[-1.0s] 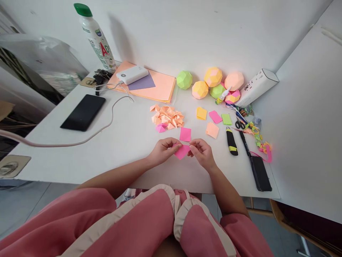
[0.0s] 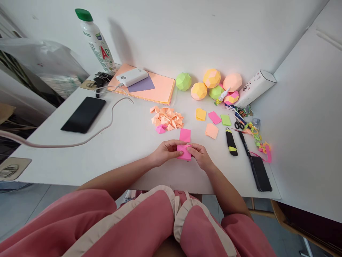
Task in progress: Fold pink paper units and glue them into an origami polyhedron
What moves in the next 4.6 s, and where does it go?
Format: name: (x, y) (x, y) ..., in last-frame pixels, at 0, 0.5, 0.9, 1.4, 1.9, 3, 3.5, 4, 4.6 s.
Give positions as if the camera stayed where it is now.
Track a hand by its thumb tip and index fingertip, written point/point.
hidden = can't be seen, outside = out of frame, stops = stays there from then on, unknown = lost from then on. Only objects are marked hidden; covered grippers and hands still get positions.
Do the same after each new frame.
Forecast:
left hand: (183, 153)/(186, 145) (182, 149)/(183, 144) (184, 151)/(184, 141) (184, 154)/(185, 147) (183, 151)/(185, 144) (183, 151)/(186, 151) (184, 153)/(189, 150) (183, 153)/(188, 151) (183, 154)/(187, 153)
right hand: (188, 148)/(187, 154) (184, 152)/(184, 152) (186, 149)/(188, 153) (185, 150)/(186, 153) (186, 150)/(187, 151) (189, 149)/(189, 144) (188, 149)/(187, 147) (188, 148)/(189, 147) (189, 149)/(191, 149)

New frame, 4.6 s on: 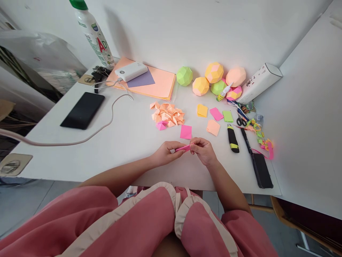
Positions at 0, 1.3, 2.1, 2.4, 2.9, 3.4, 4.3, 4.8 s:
left hand: (184, 151)/(189, 150) (185, 149)/(186, 150) (184, 146)/(184, 150) (184, 147)/(184, 151) (181, 144)/(183, 152) (181, 147)/(181, 151) (180, 143)/(177, 146) (184, 145)/(180, 148)
right hand: (190, 146)/(192, 146) (189, 146)/(188, 146) (187, 147)/(186, 146) (188, 147)/(187, 147) (187, 148)/(186, 148) (186, 149)/(186, 149) (196, 144)/(196, 146) (189, 147)/(188, 148)

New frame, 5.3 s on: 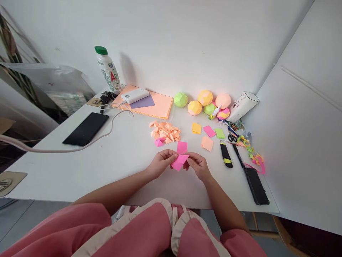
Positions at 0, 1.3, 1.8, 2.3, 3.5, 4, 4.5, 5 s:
left hand: (179, 155)/(177, 158) (181, 161)/(182, 163) (179, 162)/(182, 164) (179, 164)/(182, 164) (179, 165)/(182, 164) (179, 164)/(182, 164) (180, 163)/(181, 167) (179, 162)/(182, 164)
right hand: (188, 160)/(184, 155) (186, 161)/(183, 161) (186, 161)/(183, 159) (185, 163)/(183, 160) (185, 163)/(185, 162) stops

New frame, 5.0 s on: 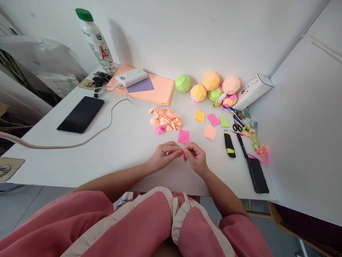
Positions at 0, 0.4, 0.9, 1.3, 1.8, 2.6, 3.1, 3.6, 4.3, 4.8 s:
left hand: (181, 152)/(184, 154) (179, 153)/(184, 154) (180, 152)/(181, 157) (180, 151)/(180, 155) (179, 149)/(177, 154) (181, 149)/(178, 150) (181, 149)/(180, 146) (181, 154)/(188, 145) (182, 153)/(185, 146) (181, 153)/(187, 150)
right hand: (185, 151)/(184, 153) (185, 152)/(185, 153) (184, 152)/(184, 154) (186, 150)/(187, 151) (196, 144)/(195, 146) (192, 145)/(189, 149) (184, 152)/(186, 155) (186, 152)/(185, 152) (187, 151)/(188, 147) (186, 151)/(187, 150)

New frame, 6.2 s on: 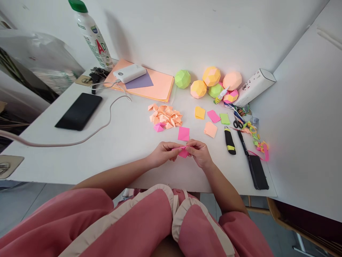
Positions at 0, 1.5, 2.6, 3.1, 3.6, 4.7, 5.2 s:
left hand: (182, 150)/(186, 150) (182, 147)/(181, 148) (180, 151)/(179, 152) (181, 149)/(179, 152) (180, 147)/(176, 150) (180, 142)/(179, 138) (179, 144)/(179, 138)
right hand: (187, 148)/(188, 148) (185, 149)/(182, 147) (183, 150)/(182, 152) (185, 149)/(184, 151) (191, 149)/(191, 151) (187, 147)/(183, 143) (188, 147)/(185, 142)

